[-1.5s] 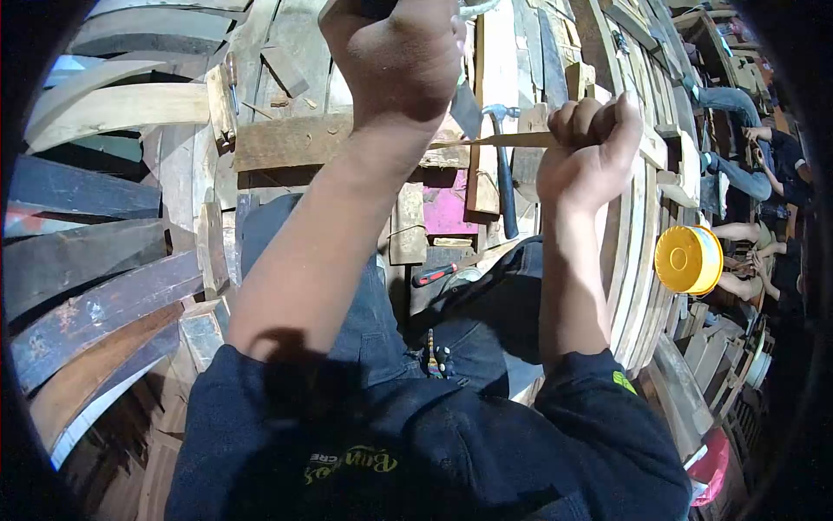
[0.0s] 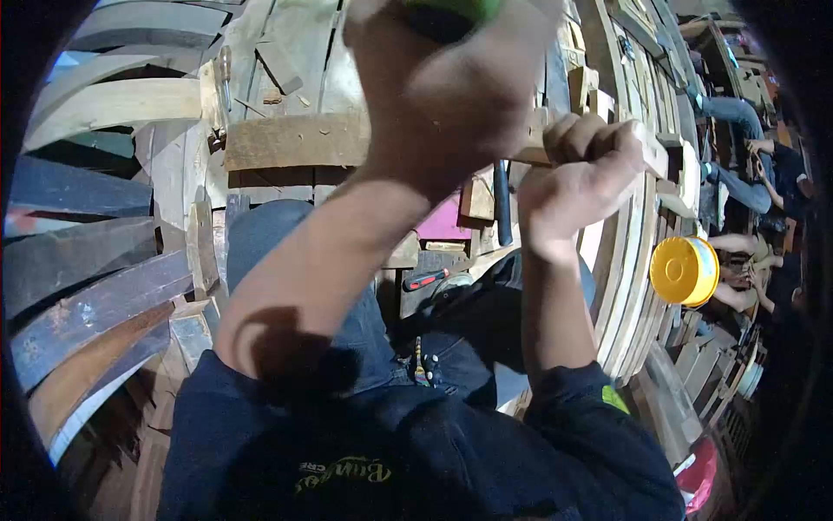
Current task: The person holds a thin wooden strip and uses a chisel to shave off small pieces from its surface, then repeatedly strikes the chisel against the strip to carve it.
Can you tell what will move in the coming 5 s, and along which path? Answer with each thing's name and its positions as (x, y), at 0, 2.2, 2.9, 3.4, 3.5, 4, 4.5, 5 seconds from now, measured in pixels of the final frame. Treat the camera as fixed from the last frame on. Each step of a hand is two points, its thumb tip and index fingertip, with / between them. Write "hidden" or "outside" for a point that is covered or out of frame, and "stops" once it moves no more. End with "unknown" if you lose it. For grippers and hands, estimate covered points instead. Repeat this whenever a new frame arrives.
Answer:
green-handled chisel: (449, 18) (455, 7) (466, 16) (463, 5) outside (479, 16) outside (494, 35)
thin wooden strip: (536, 155) (545, 164) (545, 164) (547, 163) (540, 163) (543, 160) (549, 162) (554, 163)
left hand: outside (541, 15)/(541, 10) (563, 44)/(559, 38) (577, 50)/(584, 29) outside (544, 1)/(537, 16) outside/(542, 24) (561, 38)/(559, 43)
right hand: (611, 129)/(587, 149) (640, 135)/(600, 164) (639, 139)/(598, 166) stops

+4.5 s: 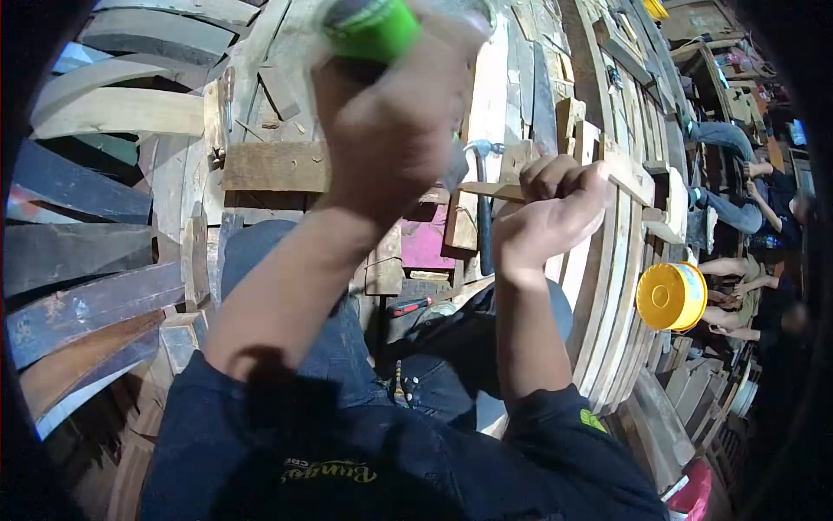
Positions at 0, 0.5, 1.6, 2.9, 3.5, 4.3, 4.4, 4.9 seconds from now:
green-handled chisel: (377, 38) (443, 78) (367, 29) (355, 31) (362, 25) (458, 69) (484, 89) (413, 33)
left hand: (494, 37)/(478, 66) (501, 76)/(505, 80) (441, 16)/(454, 48) (409, 6)/(411, 29) outside/(433, 12) (518, 90)/(522, 95) (515, 87)/(526, 96) (497, 67)/(518, 62)
right hand: (601, 167)/(553, 186) (605, 165)/(554, 190) (604, 171)/(556, 195) (615, 164)/(578, 190) (602, 174)/(563, 198) (599, 180)/(560, 201) (601, 177)/(561, 194) (604, 170)/(556, 192)

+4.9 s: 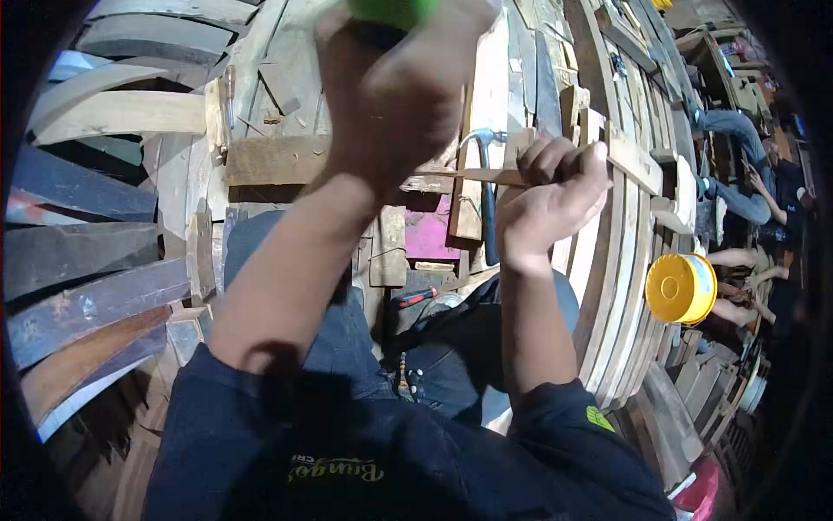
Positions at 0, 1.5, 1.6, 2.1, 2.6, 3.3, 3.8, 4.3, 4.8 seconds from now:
green-handled chisel: (388, 16) (475, 77) (406, 25) (482, 119) (374, 22) (452, 42) (415, 34) (454, 67) (438, 34)
thin wooden strip: (508, 177) (519, 174) (512, 173) (508, 168) (511, 161) (509, 158) (520, 160) stops
left hand: (476, 43)/(497, 36) (503, 79)/(492, 107) (479, 54)/(483, 63) (505, 122)/(487, 134) (466, 53)/(455, 59) (494, 75)/(506, 68) (476, 53)/(485, 52) (499, 73)/(506, 74) (506, 36)/(500, 42)
right hand: (601, 148)/(552, 173) (601, 144)/(578, 171) (607, 145)/(567, 170) (598, 132)/(547, 166) (605, 129)/(570, 159) (603, 127)/(558, 156) (611, 135)/(580, 158) (613, 139)/(574, 157) (580, 125)/(571, 128)

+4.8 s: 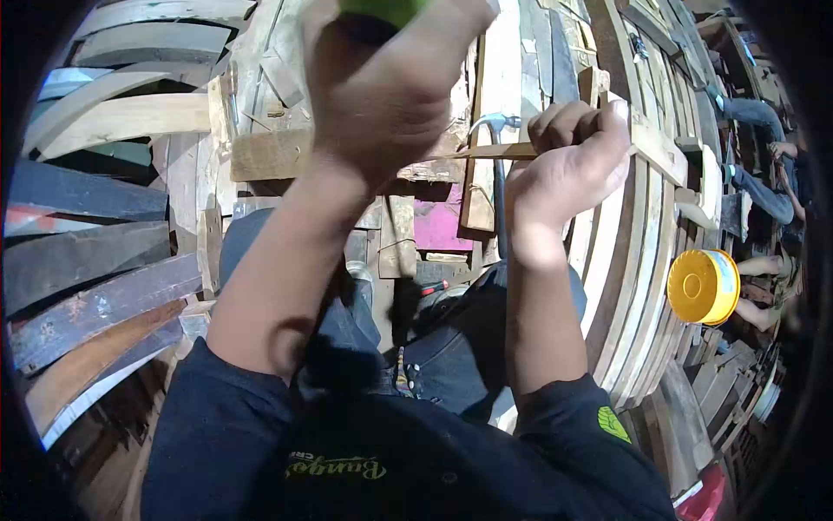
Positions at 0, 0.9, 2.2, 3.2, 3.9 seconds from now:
green-handled chisel: (380, 16) (126, 105) (193, 210) (198, 139) (130, 183)
thin wooden strip: (518, 151) (499, 132) (395, 161) (303, 168) (300, 167)
right hand: (589, 109)/(577, 114) (605, 70)/(591, 112) (490, 115)/(465, 154) (366, 100)/(348, 151) (355, 108)/(345, 151)

